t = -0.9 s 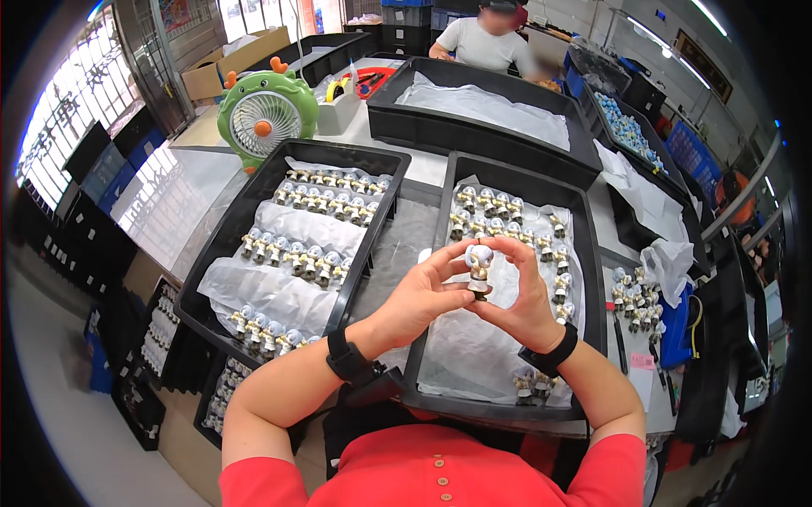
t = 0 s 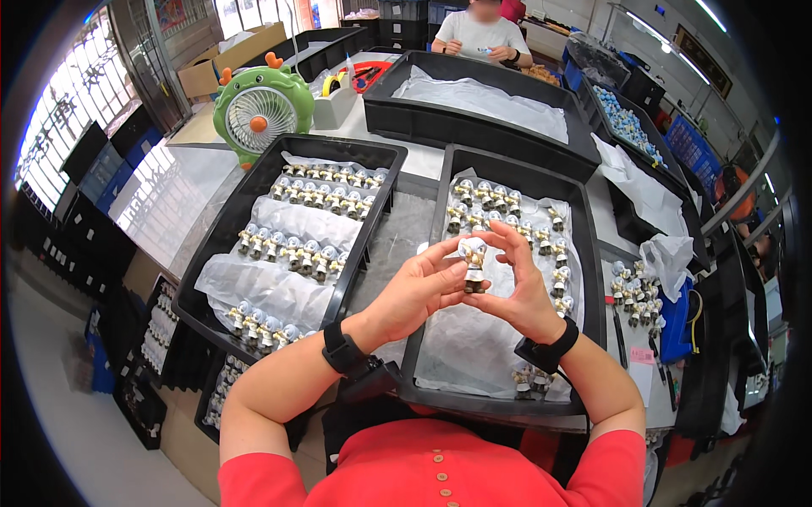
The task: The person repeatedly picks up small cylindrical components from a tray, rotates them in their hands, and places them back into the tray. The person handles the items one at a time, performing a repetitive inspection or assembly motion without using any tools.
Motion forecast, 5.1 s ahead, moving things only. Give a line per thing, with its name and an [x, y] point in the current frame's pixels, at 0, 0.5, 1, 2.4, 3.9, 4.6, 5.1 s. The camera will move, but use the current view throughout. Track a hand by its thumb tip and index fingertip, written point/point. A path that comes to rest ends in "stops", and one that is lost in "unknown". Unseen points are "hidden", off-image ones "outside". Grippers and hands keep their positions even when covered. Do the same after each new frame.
small white and gold figurine: [473, 264] [469, 272] [469, 282] [467, 277] [465, 270] [468, 271] [272, 257]
left hand: [464, 266]/[474, 239] [464, 267]/[469, 243] [457, 255]/[486, 260] [444, 243]/[485, 256] [447, 248]/[480, 247] [472, 286]/[477, 239] [297, 271]/[291, 239]
right hand: [466, 301]/[494, 222] [467, 307]/[487, 228] [462, 318]/[488, 236] [464, 318]/[478, 246] [464, 309]/[490, 232] [481, 289]/[490, 245] [495, 275]/[496, 245]

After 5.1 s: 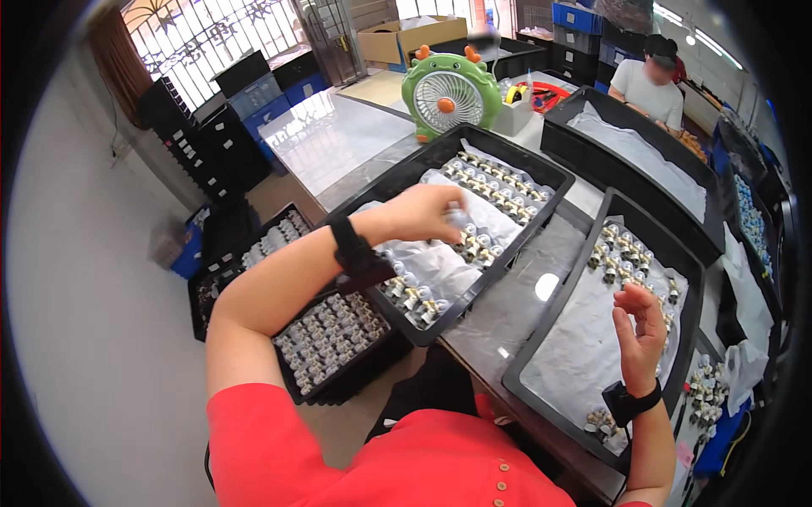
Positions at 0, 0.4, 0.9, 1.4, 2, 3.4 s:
small white and gold figurine: [457, 217] [376, 248] [368, 249] stops
left hand: [457, 241]/[460, 213] [371, 259]/[378, 236] [359, 249]/[368, 235] [367, 249]/[366, 244] [358, 230]/[352, 228] [601, 311]/[613, 281]
right hand: [617, 312]/[628, 286] [615, 309]/[617, 300] [615, 311]/[615, 303] [614, 308]/[615, 301] [640, 302]/[639, 294] [594, 316]/[615, 282]

